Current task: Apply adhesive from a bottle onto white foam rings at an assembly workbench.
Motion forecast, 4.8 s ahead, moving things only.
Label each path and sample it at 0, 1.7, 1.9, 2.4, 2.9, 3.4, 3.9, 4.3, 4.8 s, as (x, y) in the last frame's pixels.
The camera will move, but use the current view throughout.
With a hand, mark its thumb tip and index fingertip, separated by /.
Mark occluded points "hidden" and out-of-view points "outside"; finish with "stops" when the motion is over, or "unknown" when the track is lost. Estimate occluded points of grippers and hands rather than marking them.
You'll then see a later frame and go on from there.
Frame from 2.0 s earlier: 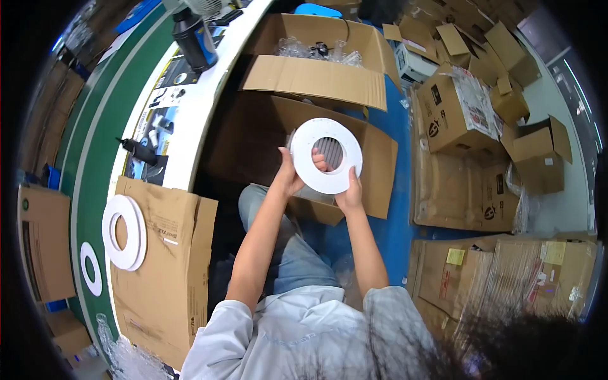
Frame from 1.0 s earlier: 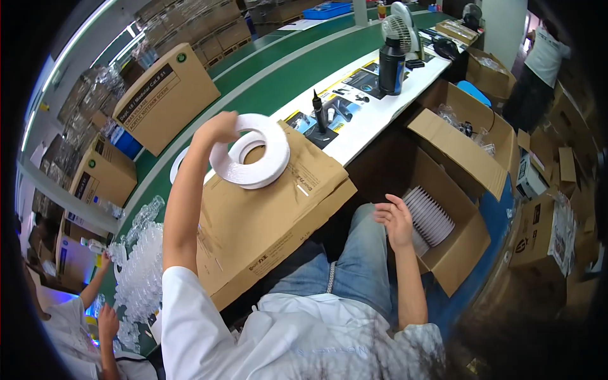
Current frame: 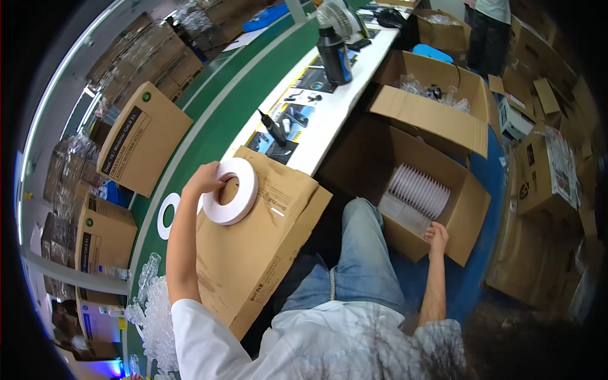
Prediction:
white foam ring: hidden hidden (381, 181) (425, 200) (424, 192) (398, 172) (401, 154) (411, 172) (402, 181)
white foam ring: hidden hidden (384, 183) (430, 202) (432, 199) (453, 212) (443, 208) (444, 201) (445, 200)
left hand: (223, 185)/(219, 168) (387, 174)/(388, 183) (385, 171)/(383, 181) (419, 209)/(417, 211) (421, 197)/(420, 197) (381, 154)/(397, 164) (397, 146)/(399, 150) (411, 170)/(410, 174) (404, 185)/(403, 183)
right hand: (436, 225)/(432, 223) (402, 234)/(406, 240) (404, 234)/(407, 242) (426, 199)/(418, 202) (439, 194)/(426, 193) (463, 215)/(452, 208) (452, 214)/(440, 208) (459, 212)/(445, 202) (462, 214)/(449, 201)

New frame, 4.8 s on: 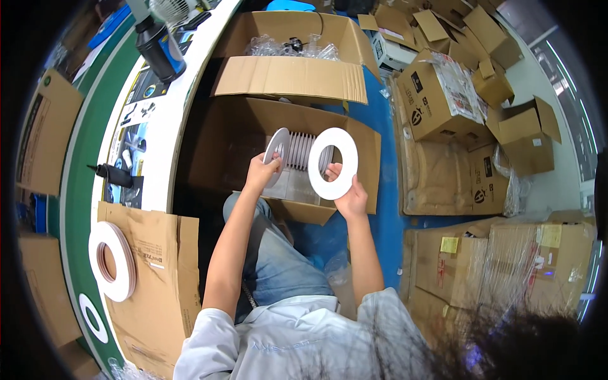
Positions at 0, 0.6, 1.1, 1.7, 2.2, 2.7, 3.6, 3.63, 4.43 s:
white foam ring: (276, 157) (277, 144) (279, 141) (286, 136) (284, 137) (281, 151) (276, 161) (278, 156) (261, 166)
white foam ring: (333, 163) (353, 133) (340, 144) (318, 136) (312, 137) (303, 141) (329, 141) (328, 140) (336, 137)
left hand: (280, 160)/(279, 158) (282, 156)/(280, 152) (285, 155)/(282, 152) (281, 149)/(279, 146) (282, 153)/(278, 150) (280, 163)/(273, 156) (272, 160)/(264, 155) (272, 159)/(263, 155) (264, 163)/(252, 159)
right hand: (357, 173)/(337, 163) (357, 165)/(356, 136) (347, 154)/(347, 144) (315, 158)/(318, 150) (309, 158)/(316, 153) (304, 159)/(307, 156) (298, 167)/(304, 163) (297, 166)/(302, 161) (301, 161)/(308, 157)

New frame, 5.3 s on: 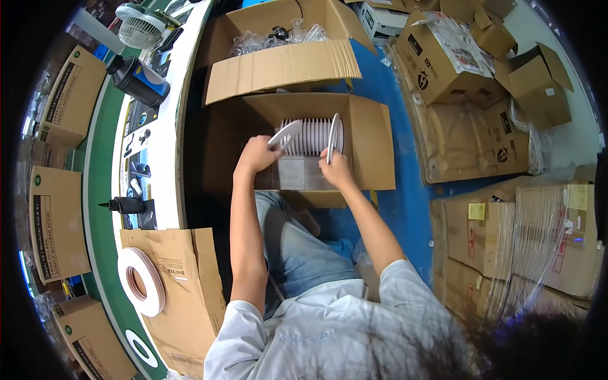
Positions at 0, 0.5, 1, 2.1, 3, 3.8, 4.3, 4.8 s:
white foam ring: (285, 135) (318, 138) (327, 128) (317, 128) (132, 273) (143, 270) (135, 280) (135, 280)
white foam ring: (333, 139) (336, 155) (327, 135) (314, 144) (138, 271) (148, 268) hidden hidden
left hand: (290, 148)/(279, 146) (313, 154)/(311, 151) (317, 158)/(311, 151) (285, 136)/(297, 135) (124, 274)/(118, 271) (137, 268)/(121, 263) (120, 252)/(104, 235) (272, 135)/(264, 133)
right hand: (329, 157)/(329, 157) (331, 162)/(331, 164) (323, 158)/(321, 155) (340, 145)/(338, 128) (156, 263)/(137, 231) (186, 229)/(180, 223) (308, 167)/(310, 170) (319, 185)/(328, 180)

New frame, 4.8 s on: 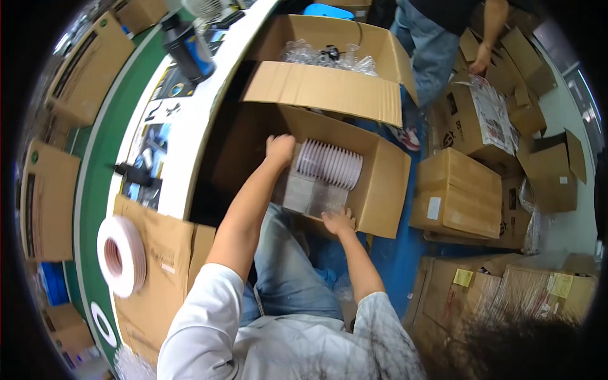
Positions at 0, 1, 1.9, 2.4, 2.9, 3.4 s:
white foam ring: hidden (302, 168) (344, 180) (331, 161) (320, 166) (324, 162)
white foam ring: hidden (306, 169) (348, 187) (375, 188) (376, 184) (377, 189)
left hand: (299, 153)/(292, 148) (306, 162)/(304, 166) (337, 184)/(339, 189) (311, 154)/(327, 162) (320, 164)/(322, 167) (324, 176)/(321, 173)
right hand: (326, 214)/(335, 212) (333, 225)/(338, 227) (356, 178)/(346, 180) (392, 193)/(375, 185) (384, 191)/(375, 185) (395, 195)/(384, 184)

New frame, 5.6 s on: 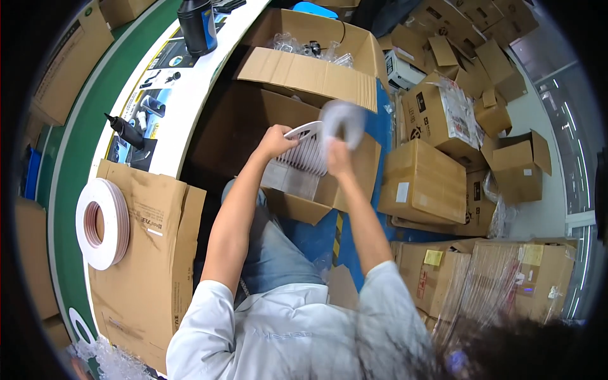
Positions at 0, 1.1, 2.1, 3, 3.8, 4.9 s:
white foam ring: (303, 131) (294, 149) (262, 161) (296, 139) (291, 136) (91, 250)
white foam ring: (341, 127) (348, 131) (314, 145) (317, 165) (330, 138) (88, 207)
left hand: (296, 146)/(293, 141) (290, 152)/(281, 146) (273, 158)/(261, 156) (297, 164)/(294, 156) (266, 127)/(289, 128) (238, 141)/(250, 134)
right hand: (334, 141)/(331, 145) (324, 145)/(330, 155) (306, 151)/(303, 160) (331, 147)/(309, 156) (344, 154)/(336, 145) (126, 142)/(128, 138)

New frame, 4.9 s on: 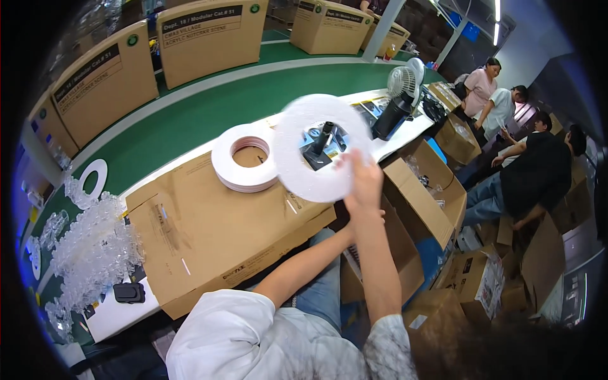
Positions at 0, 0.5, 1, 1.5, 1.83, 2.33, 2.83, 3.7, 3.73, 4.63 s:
white foam ring: (322, 147) (271, 147) (303, 149) stops
white foam ring: hidden hidden hidden hidden hidden hidden hidden (391, 263) (392, 263) (394, 234)
white foam ring: hidden hidden hidden hidden hidden hidden hidden (394, 265) (396, 265) (419, 267)
left hand: (376, 211)/(384, 214) (377, 207)/(374, 216) (422, 241)/(426, 237) (432, 258)/(433, 255) (369, 247)/(366, 244) (351, 243)/(349, 239) (363, 242)/(356, 245) (390, 262)/(387, 268) (389, 261)/(386, 266) (392, 243)/(388, 241)
right hand: (361, 152)/(357, 149) (297, 135)/(310, 130) (417, 247)/(420, 235) (419, 261)/(429, 254) (417, 281)/(421, 268) (358, 283)/(360, 285) (356, 289)/(357, 293) (395, 263)/(387, 265) (396, 262)/(388, 263) (430, 283)/(428, 270)

